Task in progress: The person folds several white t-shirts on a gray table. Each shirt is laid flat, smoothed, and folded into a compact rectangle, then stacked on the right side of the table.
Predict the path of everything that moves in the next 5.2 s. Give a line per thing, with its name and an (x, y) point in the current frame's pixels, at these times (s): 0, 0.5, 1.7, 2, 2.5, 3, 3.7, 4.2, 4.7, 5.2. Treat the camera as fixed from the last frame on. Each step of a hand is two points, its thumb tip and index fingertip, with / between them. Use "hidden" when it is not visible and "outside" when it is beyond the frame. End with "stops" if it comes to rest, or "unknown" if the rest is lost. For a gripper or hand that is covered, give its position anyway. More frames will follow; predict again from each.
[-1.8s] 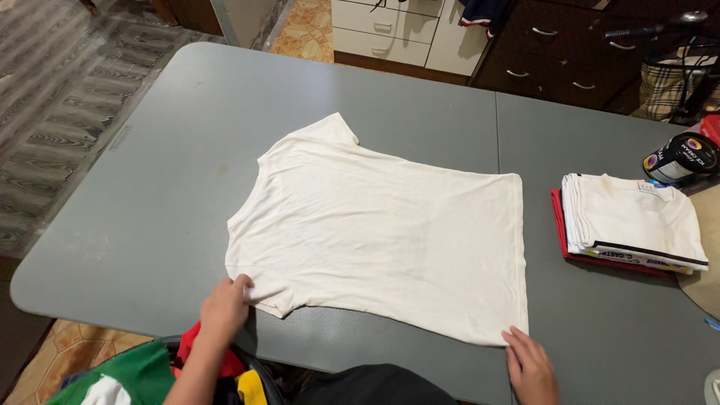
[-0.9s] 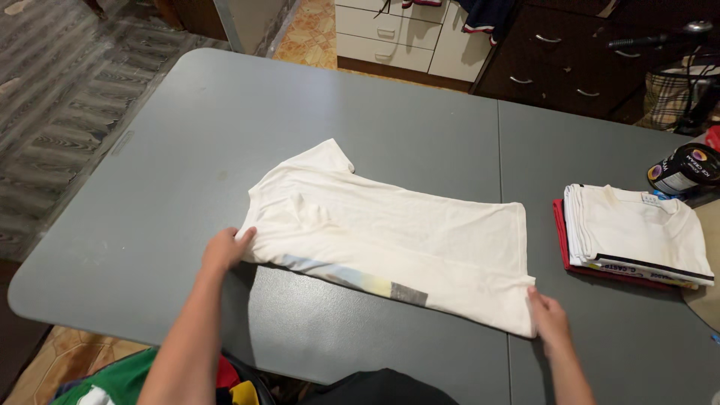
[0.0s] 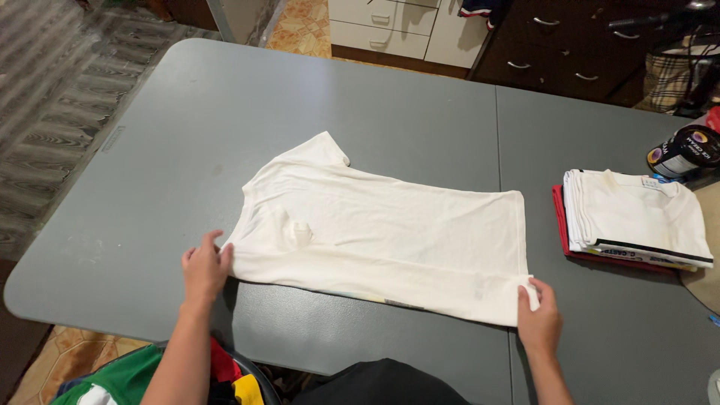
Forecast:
white t-shirt with printed graphic: (377, 242) (375, 251) (373, 261) (373, 261) (373, 261) (364, 266) (372, 283) (378, 280) (370, 277) (372, 280)
left hand: (231, 249)/(220, 235) (216, 256)/(206, 247) (229, 260)/(211, 242) (305, 212)/(283, 192) (307, 182)/(292, 166) (311, 161)/(308, 160) (248, 241)/(248, 224) (249, 204)/(253, 199) (289, 221)/(271, 202) (324, 224)/(297, 206)
right hand: (521, 289)/(533, 281) (541, 314)/(555, 305) (484, 298)/(512, 279) (467, 240)/(484, 218) (508, 222)/(514, 217) (514, 214)/(519, 214) (532, 269)/(533, 267) (540, 255)/(537, 249) (489, 256)/(494, 236) (514, 252)/(526, 247)

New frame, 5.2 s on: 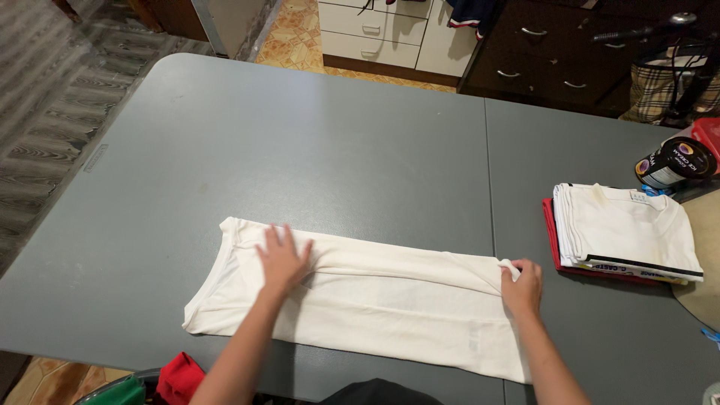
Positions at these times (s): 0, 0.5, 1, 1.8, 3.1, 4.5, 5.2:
white t-shirt with printed graphic: (360, 298) (359, 298) (368, 301) (392, 298) (394, 300) (392, 306) (392, 306)
left hand: (311, 242)/(284, 223) (345, 272)/(327, 244) (472, 300)/(446, 275) (320, 257)/(347, 262) (331, 288)/(330, 262) (386, 254)/(366, 225) (329, 301)/(313, 273)
right hand: (503, 267)/(515, 262) (528, 297)/(518, 310) (534, 287)/(508, 287) (366, 282)/(363, 272) (455, 369)/(453, 359) (426, 285)/(441, 263) (456, 324)/(482, 303)

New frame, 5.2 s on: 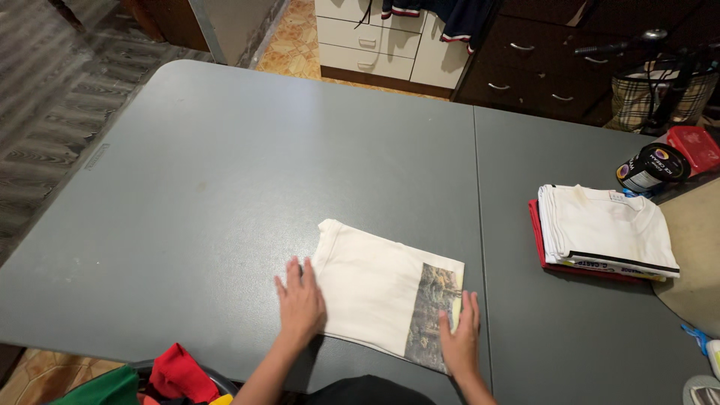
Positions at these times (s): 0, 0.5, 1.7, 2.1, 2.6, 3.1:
left hand: (319, 287)/(305, 259) (378, 244)/(382, 234) (368, 266)/(379, 271) (362, 267)/(362, 246) (388, 327)/(375, 281) (388, 332)/(373, 284)
right hand: (442, 313)/(467, 293) (437, 314)/(433, 296) (389, 285)/(400, 254) (395, 285)/(408, 259) (400, 277)/(421, 253) (418, 315)/(440, 303)

